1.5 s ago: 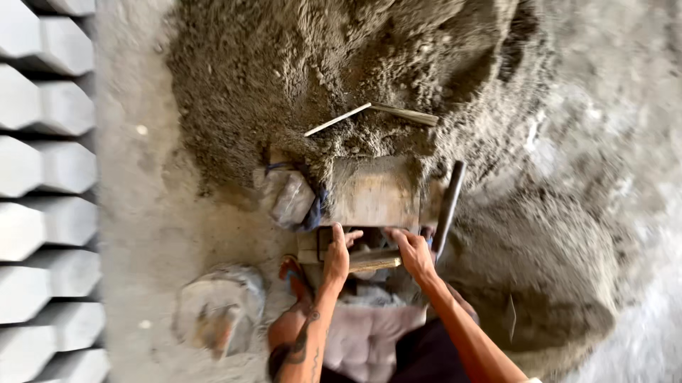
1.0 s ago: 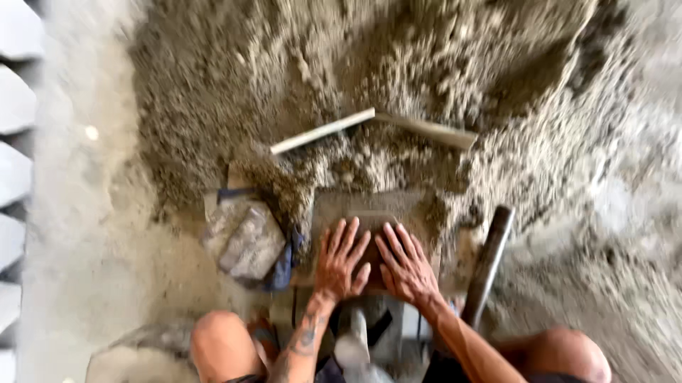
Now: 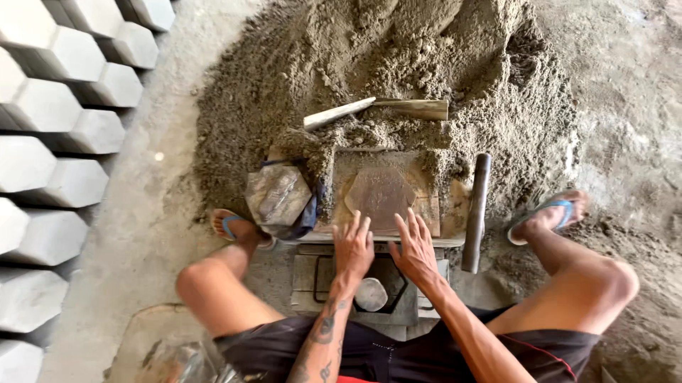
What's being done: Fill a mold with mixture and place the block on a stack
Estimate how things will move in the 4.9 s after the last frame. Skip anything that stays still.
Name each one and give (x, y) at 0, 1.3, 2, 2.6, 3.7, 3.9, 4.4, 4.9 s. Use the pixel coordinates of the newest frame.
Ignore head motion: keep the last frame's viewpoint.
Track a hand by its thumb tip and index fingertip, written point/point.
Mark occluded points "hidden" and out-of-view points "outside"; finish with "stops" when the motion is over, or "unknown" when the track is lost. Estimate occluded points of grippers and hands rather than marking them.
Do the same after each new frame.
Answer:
square metal mold with hexagonal cavity: (374, 284) (372, 291) (375, 238) (381, 187) stops
pale wooden paddle: (339, 113) (339, 113) (339, 113) (339, 113) (339, 113) (339, 113) (343, 111) (270, 19)
darker wooden paddle: (411, 109) (411, 109) (411, 109) (411, 109) (411, 109) (411, 109) (413, 109) (422, 61)
left hand: (373, 234)/(372, 217) (315, 265)/(309, 274) (298, 204)/(299, 232) (315, 162)/(315, 185) (367, 174)/(358, 150) (381, 160)/(372, 132) (345, 117)/(336, 108) (264, 39)/(263, 32)
right hand: (392, 242)/(397, 216) (424, 266)/(427, 279) (451, 215)/(447, 237) (445, 163)/(441, 177) (404, 182)/(402, 159) (407, 172)/(406, 144) (407, 120)/(407, 97) outside

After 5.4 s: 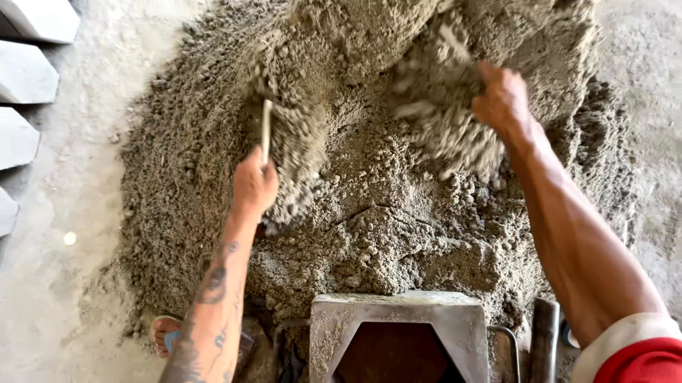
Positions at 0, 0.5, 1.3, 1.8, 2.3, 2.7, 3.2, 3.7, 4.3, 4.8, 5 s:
pale wooden paddle: (265, 144) (350, 179) (364, 276) (342, 340) (322, 377) (329, 373) (327, 368) (343, 332) outside (372, 345) outside
darker wooden paddle: (464, 55) (455, 182) (505, 258) (481, 307) (414, 375) (428, 249) (403, 251) (467, 316) (428, 342) outside outside
left hand: (270, 157)/(269, 152) (356, 205)/(350, 195) (358, 320)/(347, 284) (359, 344)/(354, 322) outside/(326, 375) outside/(325, 376) outside/(326, 371) (352, 352)/(341, 325) outside/(323, 361) (370, 367)/(382, 331) outside/(427, 367)
right hand: (486, 97)/(473, 75) (441, 213)/(432, 206) (474, 313)/(486, 282) (494, 343)/(487, 318) (459, 370)/(442, 354) (455, 254)/(440, 239) (426, 279)/(408, 263) (487, 355)/(477, 332) outside/(436, 356) outside outside

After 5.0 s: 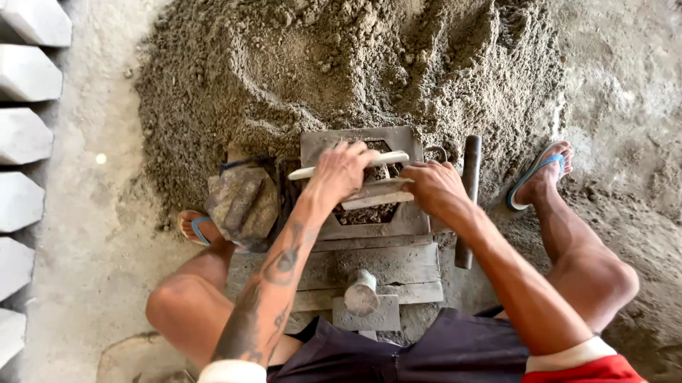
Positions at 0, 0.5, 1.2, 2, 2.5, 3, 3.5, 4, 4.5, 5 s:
pale wooden paddle: (348, 166) (307, 164) (319, 153) (340, 163) (346, 161) (301, 102) (313, 105) (310, 100) stops
darker wooden paddle: (384, 193) (447, 107) (395, 125) (382, 166) (381, 203) (372, 151) (383, 95) (390, 89) stops
left hand: (356, 162)/(375, 157) (313, 180)/(305, 172) (324, 168)/(317, 158) (343, 172)/(332, 164) (357, 152)/(371, 151) (303, 98)/(315, 89) (313, 114)/(321, 100) (315, 175)/(319, 163) (411, 201)/(414, 156) (237, 255)/(218, 225)
right hand: (410, 186)/(405, 182) (454, 99)/(440, 91) (413, 139)/(411, 137) (403, 193)/(398, 180) (407, 197)/(407, 203) (405, 136)/(405, 140) (400, 112)/(397, 99) (432, 210)/(427, 199) (455, 171)/(393, 174) (210, 236)/(201, 259)

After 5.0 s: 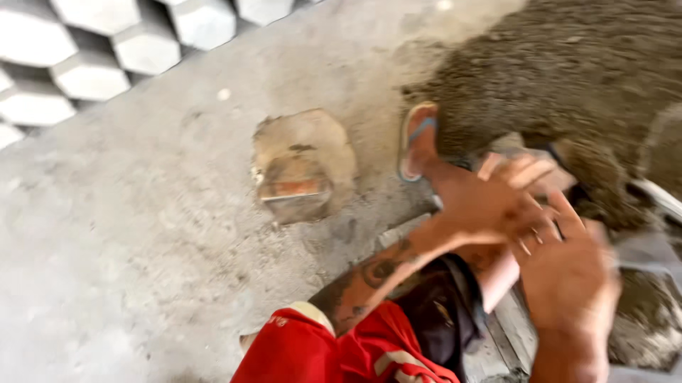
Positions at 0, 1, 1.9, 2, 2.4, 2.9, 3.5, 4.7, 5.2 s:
hexagonal press lid with wooden handle: (293, 188) (562, 201) (661, 323) (658, 327) outside (670, 333) outside stops
dark metal pipe: outside outside outside outside outside outside (663, 344) (659, 375) (646, 376)
left hand: (543, 233)/(570, 203) (501, 218)/(514, 197) (608, 315)/(640, 319) (607, 319)/(640, 322) (640, 334)/(658, 325) (625, 333)/(652, 325) (594, 317)/(666, 288) (596, 322)/(666, 287) (585, 323)/(660, 287)
right hand: (607, 222)/(549, 210) (540, 220)/(548, 211) (656, 342)/(632, 351) (658, 346)/(630, 348) outside outside outside/(629, 359) outside/(627, 378) outside

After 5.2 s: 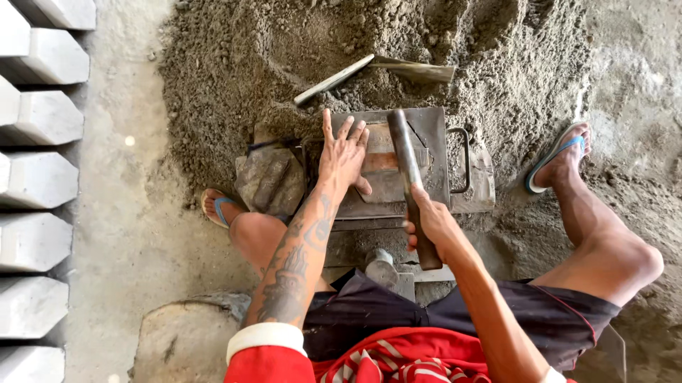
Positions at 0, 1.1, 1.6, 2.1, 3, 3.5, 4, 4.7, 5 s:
hexagonal press lid with wooden handle: (386, 162) (382, 165) (380, 160) (183, 250) (196, 370) stops
dark metal pipe: (413, 189) (449, 180) stops
thin rectangular metal scraper: hidden hidden hidden hidden hidden (613, 351) (613, 351) (606, 362) outside
left hand: (377, 199)/(368, 133) (394, 179)/(376, 135) (379, 157)/(378, 158) (195, 261)/(172, 251) (186, 362)/(171, 354) (634, 307)/(628, 256) (613, 321)/(592, 301) (620, 315)/(592, 311) outside
right hand: (414, 187)/(407, 223) (443, 184)/(452, 200) (393, 168)/(390, 153) (207, 255)/(180, 239) (185, 349)/(185, 335) (597, 260)/(561, 240) outside/(674, 372) (610, 365)/(602, 372) outside/(678, 365)

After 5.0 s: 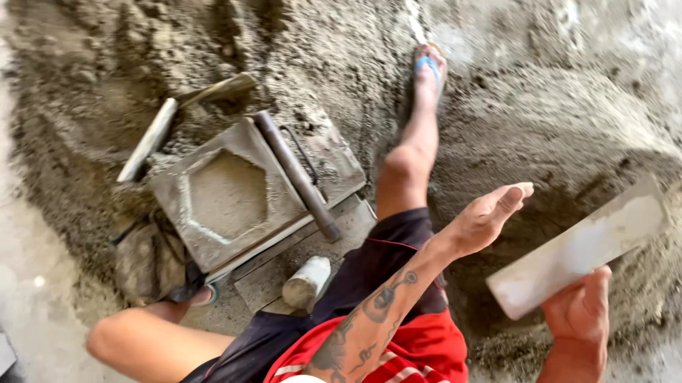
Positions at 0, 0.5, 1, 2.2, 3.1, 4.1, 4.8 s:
thin rectangular metal scraper: (578, 247) (282, 187) (242, 166) (194, 204) (230, 239) (562, 205) (444, 300)
left hand: (511, 190)/(524, 186) (148, 225)/(167, 205) (103, 236)/(121, 221) (70, 255)/(100, 232) (80, 250)/(120, 220) (468, 167)/(473, 147) (509, 247)/(485, 233)
right hand: (600, 265)/(569, 236) (262, 181)/(277, 172) (229, 179)/(238, 181) (203, 216)/(219, 221) (242, 258)/(257, 259) (556, 211)/(556, 207) (441, 291)/(439, 289)

